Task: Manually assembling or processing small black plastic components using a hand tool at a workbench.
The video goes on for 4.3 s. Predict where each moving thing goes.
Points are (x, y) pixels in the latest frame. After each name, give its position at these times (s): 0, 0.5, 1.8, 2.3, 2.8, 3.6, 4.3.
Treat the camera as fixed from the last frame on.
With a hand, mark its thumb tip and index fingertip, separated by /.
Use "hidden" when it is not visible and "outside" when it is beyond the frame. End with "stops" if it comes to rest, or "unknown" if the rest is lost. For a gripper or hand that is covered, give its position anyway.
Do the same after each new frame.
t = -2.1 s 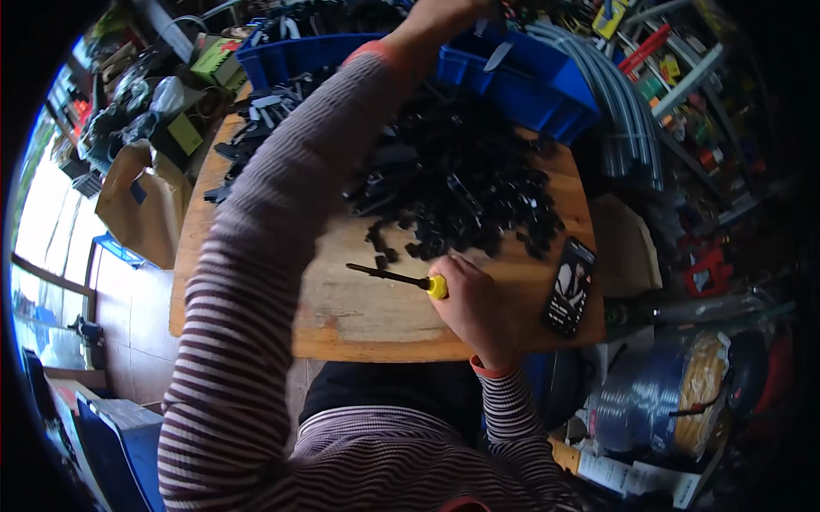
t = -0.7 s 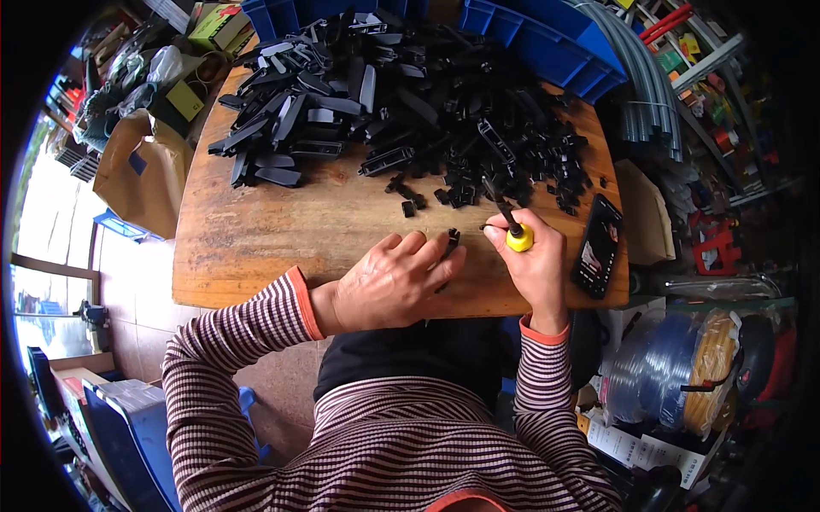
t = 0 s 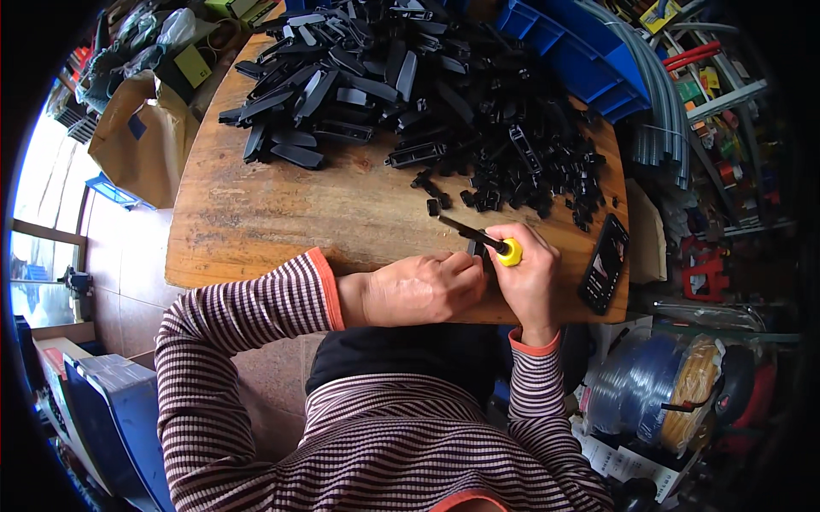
yellow-handled screwdriver: (506, 251) (496, 262) (615, 177) (631, 169) (672, 167) (572, 239) (434, 190)
long black plastic part: (475, 253) (475, 250) (560, 184) (625, 21) hidden hidden hidden
long black plastic part: hidden hidden hidden hidden hidden (485, 263) (462, 290)
left hand: (448, 296)/(478, 277) (447, 296)/(459, 286) (574, 167)/(574, 161) (635, 9)/(632, 10) (514, 93)/(537, 92) (492, 266)/(524, 242) (449, 318)/(493, 296)
right hand: (492, 246)/(495, 231) (493, 251)/(488, 238) (594, 177)/(599, 162) (631, 179)/(629, 171) (647, 162)/(648, 153) (568, 238)/(576, 224) (440, 187)/(442, 176)

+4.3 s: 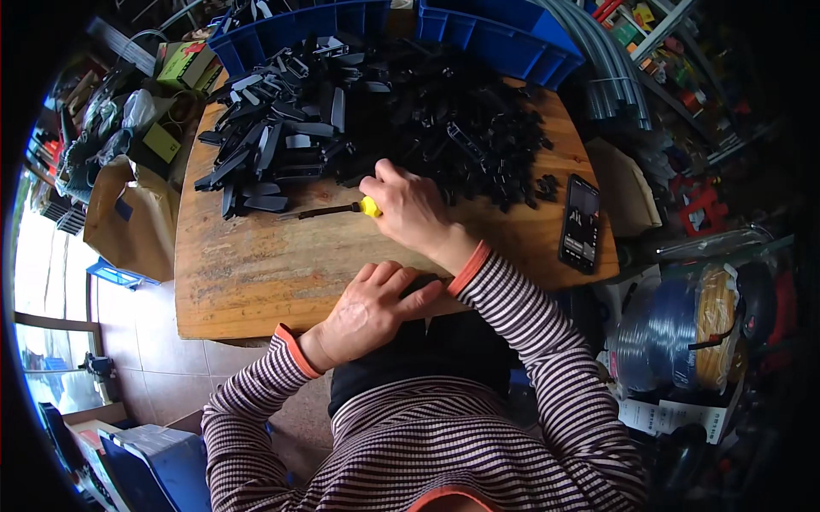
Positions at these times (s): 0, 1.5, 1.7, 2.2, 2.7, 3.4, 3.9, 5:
yellow-handled screwdriver: (368, 206) (504, 210) (497, 216) (513, 215) (477, 208) (473, 218) (479, 217) (462, 217)
long black plastic part: (420, 285) (382, 259) (382, 259) (382, 259) (397, 250) (397, 236) (425, 231) (412, 233)
left hand: (406, 311)/(436, 282) (351, 190)/(361, 171) (376, 181)/(392, 163) (389, 172)/(410, 154) (388, 263)/(406, 244) (384, 248)/(392, 220) (404, 236)/(427, 211) (397, 276)/(417, 244)
right hand: (373, 202)/(371, 193) (486, 206)/(494, 196) (480, 212)/(485, 201) (492, 210)/(499, 199) (473, 209)/(472, 199) (467, 218)/(470, 207) (463, 217)/(469, 210) (450, 214)/(454, 205)

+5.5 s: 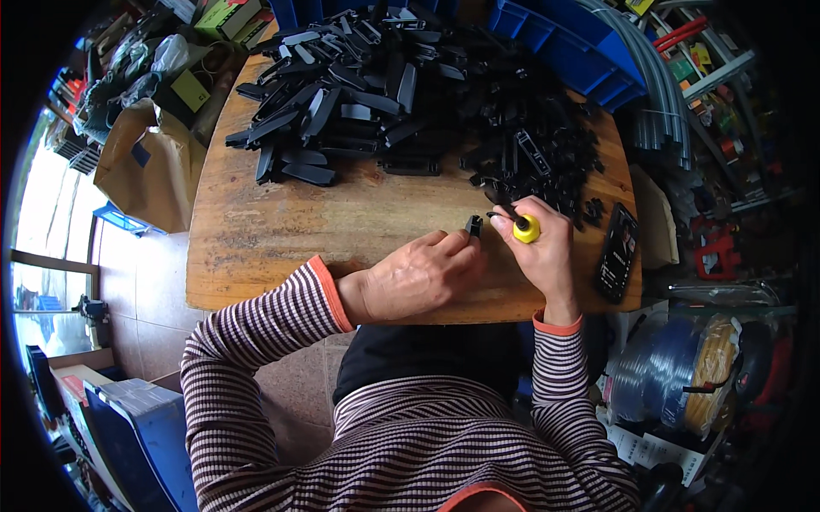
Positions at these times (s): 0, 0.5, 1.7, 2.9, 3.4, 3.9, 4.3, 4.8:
yellow-handled screwdriver: (524, 227) (500, 233) (581, 252) (504, 219) (513, 219) (499, 225) (512, 202) (495, 175)
long black plastic part: (410, 165) (410, 165) hidden (470, 253) (473, 253) (471, 252) (470, 242) (473, 267)
left hand: (445, 285)/(479, 257) (443, 288)/(472, 265) (426, 185)/(439, 168) (460, 259)/(482, 241) (470, 270)/(495, 256) (453, 275)/(470, 262) (446, 284)/(466, 265) (452, 274)/(468, 258)
right hand: (497, 219)/(505, 210) (482, 231)/(485, 226) (567, 249)/(577, 240) (497, 214)/(496, 202) (501, 215)/(498, 202) (485, 218)/(484, 209) (484, 195)/(489, 189) (468, 169)/(472, 162)

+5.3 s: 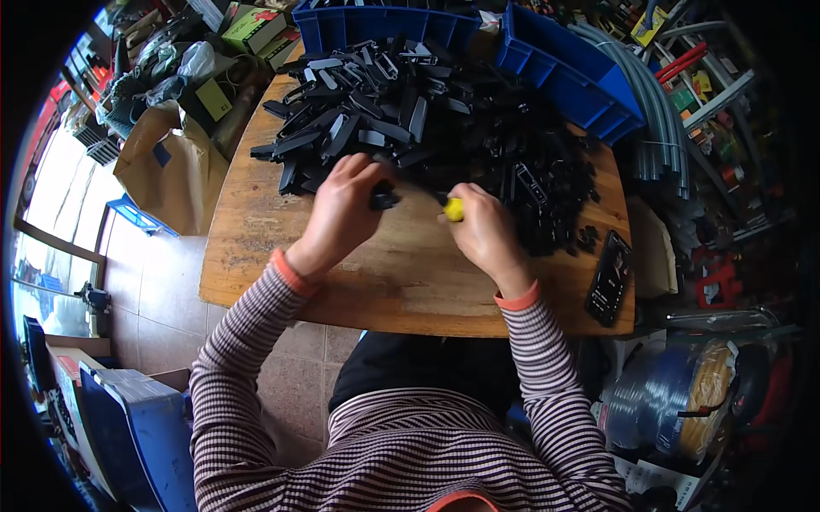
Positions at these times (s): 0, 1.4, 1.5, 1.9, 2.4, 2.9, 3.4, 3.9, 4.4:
yellow-handled screwdriver: (452, 207) (483, 260) (476, 260) (504, 207) (507, 241) (510, 248) (524, 257) (522, 251) (501, 238)
long black plastic part: (382, 197) (455, 285) (453, 284) (460, 280) (444, 250) hidden hidden hidden hidden
long black plastic part: hidden hidden hidden hidden hidden hidden (428, 219) (469, 247) (457, 260)
left hand: (383, 202)/(387, 181) (442, 292)/(461, 286) (440, 291)/(458, 285) (442, 292)/(462, 282) (436, 249)/(453, 232) (421, 248)/(430, 234) (412, 213)/(427, 194) (449, 259)/(454, 234) (438, 282)/(458, 258)
right hand: (445, 216)/(456, 206) (475, 253)/(479, 243) (473, 254)/(476, 244) (473, 203)/(478, 204) (494, 240)/(501, 232) (499, 253)/(508, 239) (504, 257)/(516, 245) (500, 245)/(510, 237) (480, 232)/(488, 224)

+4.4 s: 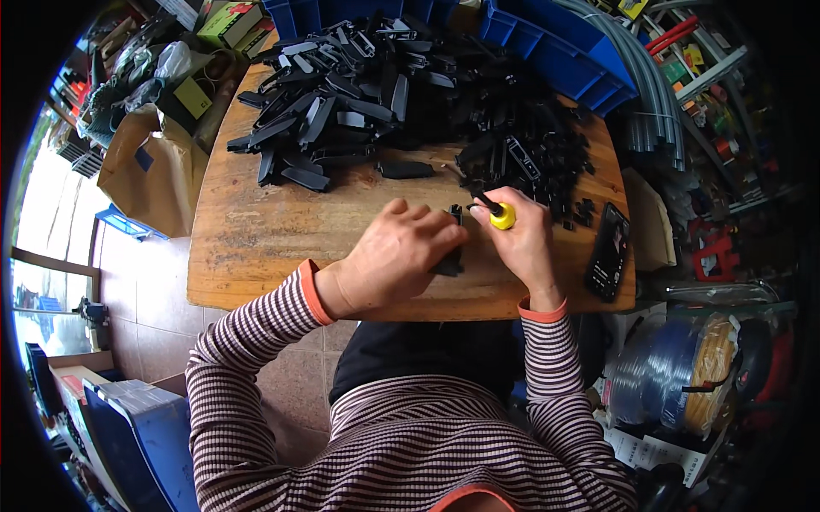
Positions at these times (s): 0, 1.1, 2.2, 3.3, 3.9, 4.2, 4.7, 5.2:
yellow-handled screwdriver: (501, 214) (451, 222) (617, 258) (480, 179) (515, 205) (521, 233) (492, 227) (512, 165)
long black plastic part: (452, 241) (447, 253) (609, 43) hidden hidden hidden hidden hidden
long black plastic part: (405, 169) (405, 169) (405, 169) (447, 239) (462, 249) (467, 236) (476, 236) (478, 230)
left hand: (433, 266)/(454, 238) (437, 275)/(451, 253) (614, 68)/(623, 48) (445, 257)/(463, 234) (423, 282)/(453, 260) (448, 289)/(469, 267) (444, 283)/(472, 256) (447, 275)/(471, 254)
right hand: (476, 208)/(486, 199) (457, 215)/(459, 207) (592, 235)/(591, 239) (476, 188)/(482, 178) (489, 212)/(497, 198) (499, 232)/(509, 224) (479, 222)/(481, 214) (485, 153)/(490, 164)

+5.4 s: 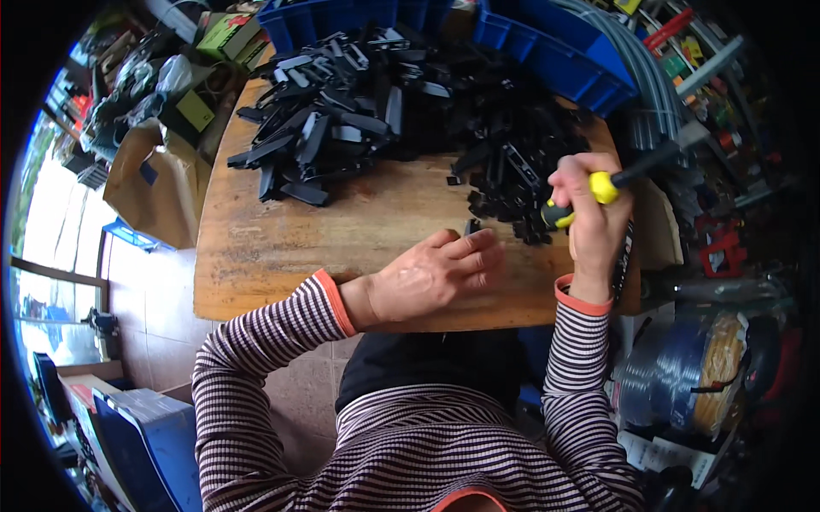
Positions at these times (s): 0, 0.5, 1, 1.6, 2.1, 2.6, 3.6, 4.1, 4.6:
yellow-handled screwdriver: (602, 187) (556, 228) (547, 235) (519, 228) (496, 222) (467, 231) (544, 194) (528, 243) (537, 258)
left hand: (455, 286)/(492, 264) (491, 186)/(500, 166) (440, 227)/(457, 218) (442, 279)/(465, 260) (441, 287)/(459, 263) (431, 283)/(448, 263) (439, 275)/(465, 256) (396, 130)/(401, 105) (442, 232)/(463, 212)
right hand: (550, 176)/(550, 183) (543, 234)/(551, 223) (533, 238)/(539, 224) (507, 236)/(514, 223) (472, 221)/(478, 209) (460, 226)/(456, 216) (510, 182)/(512, 187) (517, 244)/(526, 234) (524, 257)/(534, 247)

